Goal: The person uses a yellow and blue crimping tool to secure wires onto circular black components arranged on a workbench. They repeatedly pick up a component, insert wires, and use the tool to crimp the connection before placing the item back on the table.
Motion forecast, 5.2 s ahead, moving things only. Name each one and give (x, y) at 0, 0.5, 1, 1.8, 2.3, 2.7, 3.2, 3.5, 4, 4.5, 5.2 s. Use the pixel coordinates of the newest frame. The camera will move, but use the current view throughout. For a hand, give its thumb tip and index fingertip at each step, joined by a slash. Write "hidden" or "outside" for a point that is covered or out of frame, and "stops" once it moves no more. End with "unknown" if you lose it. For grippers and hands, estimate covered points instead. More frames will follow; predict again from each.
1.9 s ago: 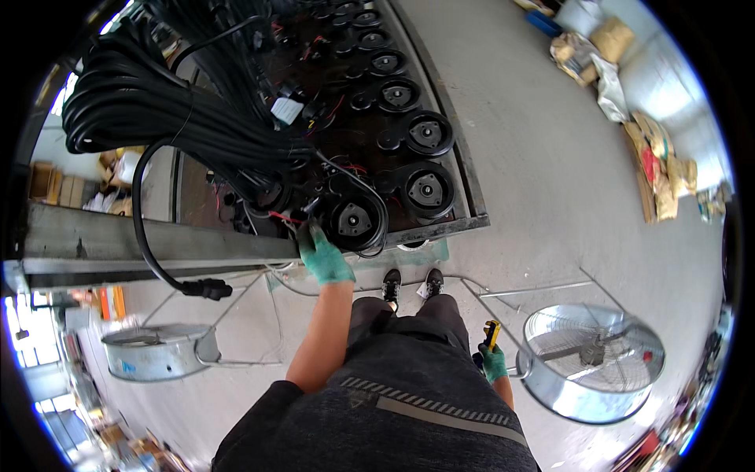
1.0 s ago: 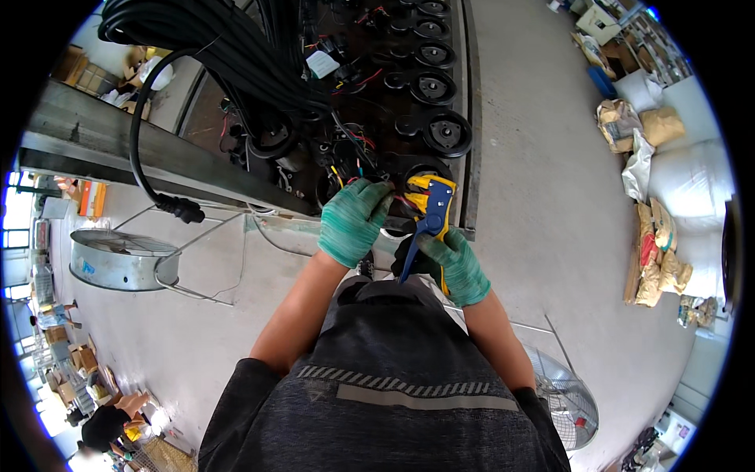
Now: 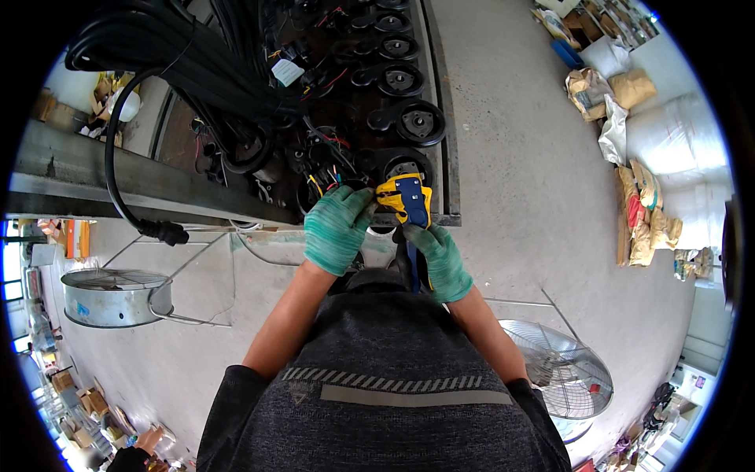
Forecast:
yellow and blue crimping tool: (412, 206) (406, 199) (402, 178) (399, 205) (448, 200) (482, 223) (502, 200) (514, 152) (529, 131) (510, 120) (453, 90)
black round motor with colored wires: (326, 191) (327, 188) (328, 187) (324, 185) (298, 184) (276, 178) (283, 162) hidden hidden hidden hidden
black round motor with colored wires: (328, 151) (328, 151) (328, 151) (328, 151) (328, 151) (328, 151) (328, 151) (332, 143) (305, 150) (316, 112) (414, 111)
left hand: (370, 205)/(370, 192) (354, 193)/(351, 182) (358, 205)/(362, 189) (360, 202)/(357, 190) (299, 173)/(292, 164) (297, 193)/(283, 174) (293, 173)/(296, 160) (342, 146)/(348, 136) (320, 173)/(322, 154) (309, 97)/(300, 92) (421, 120)/(407, 97)
right hand: (410, 232)/(396, 231) (389, 224)/(388, 204) (378, 205)/(378, 188) (390, 230)/(381, 229) (442, 221)/(427, 210) (475, 235)/(460, 227) (493, 211)/(478, 203) (507, 165)/(489, 157) (529, 139)/(513, 139) (510, 136)/(493, 132) (454, 112)/(441, 111)

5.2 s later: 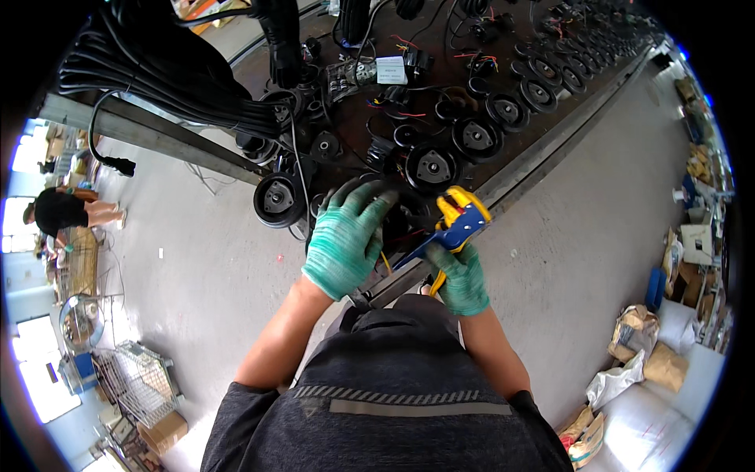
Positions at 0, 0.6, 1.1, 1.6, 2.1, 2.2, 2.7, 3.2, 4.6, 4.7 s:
yellow and blue crimping tool: (460, 228) (486, 213) (459, 230) (451, 235) (450, 237) (450, 235) (461, 238) (451, 231) (527, 233) (529, 234)
black round motor with colored wires: (387, 212) (386, 211) (385, 208) (381, 204) (379, 203) (378, 201) (380, 202) (377, 201) (327, 177) (327, 177)
left hand: (377, 226)/(389, 195) (403, 222)/(404, 209) (404, 221)/(399, 207) (408, 227)/(406, 215) (405, 233)/(405, 223) (404, 232)/(404, 224) (410, 226)/(415, 209) (410, 227)/(413, 209) (321, 102)/(320, 98) (320, 92)/(319, 89)
right hand: (431, 247)/(430, 233) (475, 225)/(455, 217) (457, 250)/(438, 236) (448, 255)/(431, 244) (449, 257)/(434, 255) (448, 252)/(436, 249) (458, 266)/(441, 243) (445, 257)/(434, 242) (528, 240)/(508, 233) (529, 241)/(512, 229)

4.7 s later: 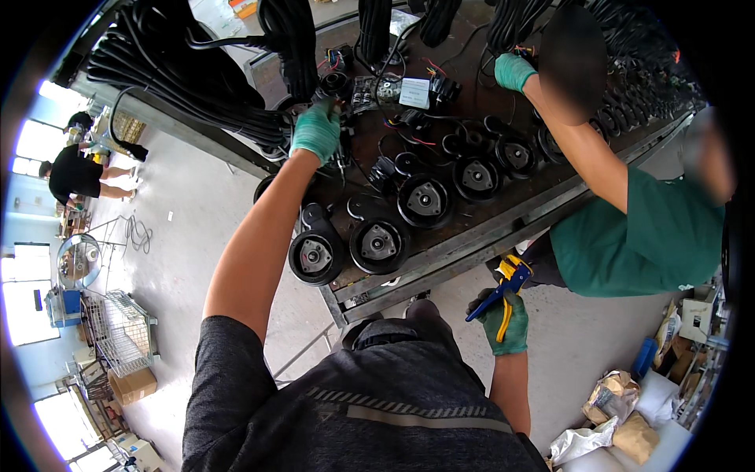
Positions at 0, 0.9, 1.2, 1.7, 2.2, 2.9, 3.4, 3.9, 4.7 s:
yellow and blue crimping tool: (512, 283) (503, 266) (499, 252) (492, 240) (497, 234) (500, 233) (518, 245) (490, 242) (508, 241)
black round motor with colored wires: (326, 117) (343, 139) (398, 191) (416, 202) (421, 206) (421, 211) (419, 212) stops
left hand: (336, 106)/(337, 102) (335, 125)/(334, 113) (384, 187)/(373, 165) (418, 210)/(405, 180) (443, 223)/(453, 205) (456, 228)/(467, 209) (458, 222)/(459, 207) (448, 229)/(450, 214) (456, 230)/(455, 217)
right hand: (509, 291)/(496, 274) (493, 283)/(483, 261) (475, 278)/(472, 252) (466, 254)/(476, 226) (473, 256)/(472, 237) (477, 258)/(478, 245) (504, 262)/(496, 246) (486, 260)/(472, 251) (505, 255)/(488, 246)

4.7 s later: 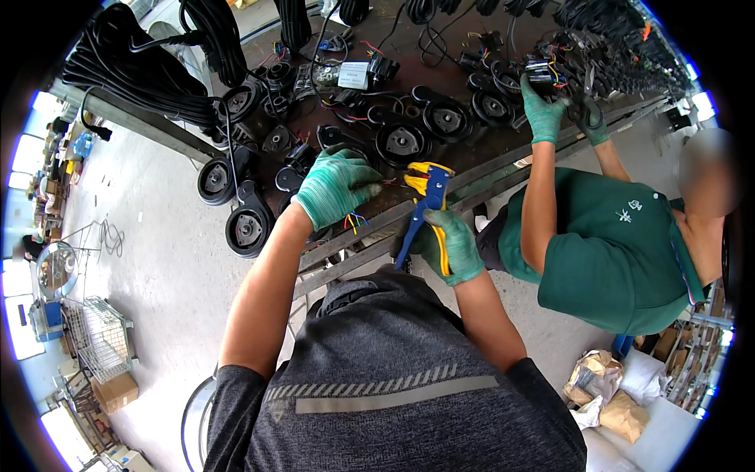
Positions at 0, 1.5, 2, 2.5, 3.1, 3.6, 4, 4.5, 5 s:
yellow and blue crimping tool: (433, 198) (470, 212) (455, 226) (475, 246) (473, 236) (474, 227) (401, 136) (346, 50) (303, 176)
black round motor with colored wires: (344, 182) (261, 110) (298, 148) (298, 148) (298, 148) (298, 148) (298, 148) (298, 148) hidden
black motor with attached power cord: hidden hidden hidden hidden hidden (290, 70) (277, 65) (302, 71) (311, 140)
left hand: (376, 191)/(375, 179) (245, 80)/(248, 74) (296, 109)/(294, 103) (310, 87)/(298, 78) (341, 89)/(354, 81) (279, 53)/(283, 60) (233, 30)/(251, 31) (269, 224)/(269, 211) (299, 116)/(336, 133)
right hand: (429, 212)/(413, 206) (462, 229)/(452, 218) (448, 237)/(440, 229) (464, 254)/(462, 243) (463, 246)/(459, 239) (463, 238)/(456, 225) (388, 157)/(371, 140) (330, 53)/(326, 48) (315, 211)/(291, 178)

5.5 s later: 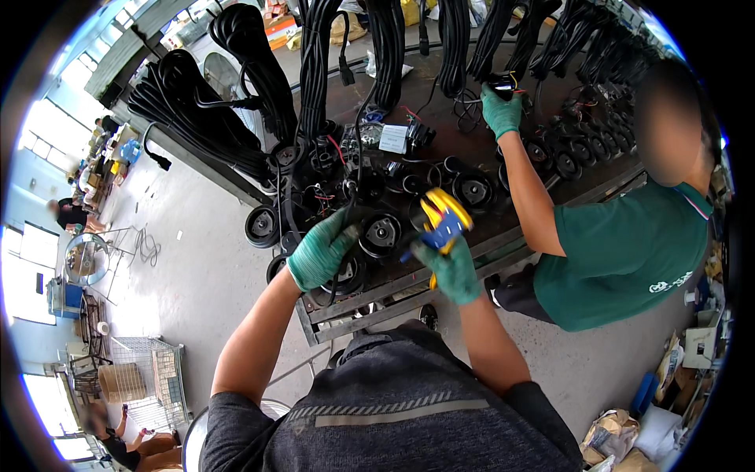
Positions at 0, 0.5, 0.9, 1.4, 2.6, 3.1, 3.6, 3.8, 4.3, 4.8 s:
yellow and blue crimping tool: (444, 224) (384, 169) (407, 163) (421, 229) (450, 264) (438, 268) (450, 270) (460, 279) (444, 281) (448, 280)
black motor with attached power cord: (365, 189) (358, 197) (334, 156) (362, 227) (369, 267) (370, 277) (375, 278) (378, 277) (382, 277) (386, 275)
left hand: (358, 230)/(366, 213) (332, 204)/(349, 188) (320, 192)/(332, 164) (337, 315)/(350, 309) (384, 239)/(384, 227) (397, 266)/(395, 250) (401, 266)/(408, 247) (397, 263)/(415, 227) (408, 274)/(427, 230) (412, 276)/(429, 235)
right hand: (411, 248)/(412, 222) (399, 188)/(392, 162) (405, 190)/(408, 165) (392, 247)/(395, 223) (446, 277)/(437, 269) (439, 288)/(422, 275) (453, 289)/(434, 276) (449, 306)/(436, 281) (434, 305)/(434, 278) (442, 302)/(434, 282)

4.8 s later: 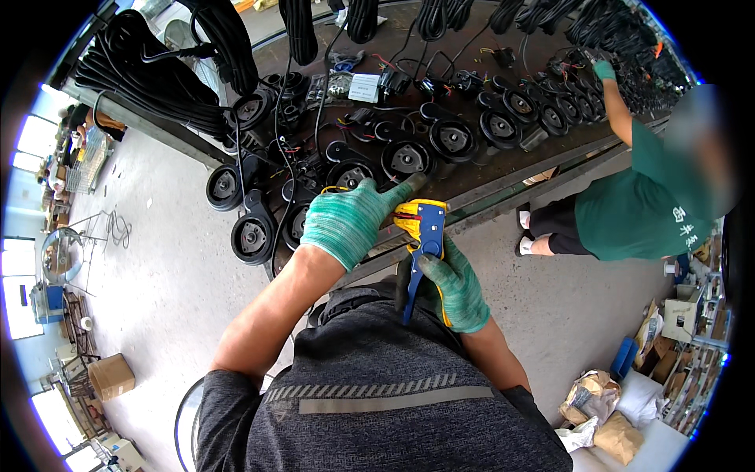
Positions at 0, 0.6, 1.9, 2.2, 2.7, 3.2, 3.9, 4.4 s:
yellow and blue crimping tool: (428, 234) (492, 216) (515, 206) (506, 186) (479, 174) (473, 160) stops
black motor with attached power cord: (357, 230) (301, 68) hidden (324, 126) stops
black round motor with colored wires: (361, 122) (361, 122) (350, 106) (382, 153) (406, 155) (403, 165) stops
left hand: (387, 230)/(404, 184) (296, 49)/(342, 16) (344, 92)/(348, 82) (382, 139)/(386, 120) (417, 161)/(427, 145) (422, 160)/(422, 148) stops
right hand: (422, 258)/(412, 236) (487, 233)/(470, 221) (511, 215)/(501, 209) (484, 208)/(484, 190) (463, 191)/(461, 179) (470, 176)/(457, 171) (465, 172)/(456, 169) (472, 172)/(457, 167)

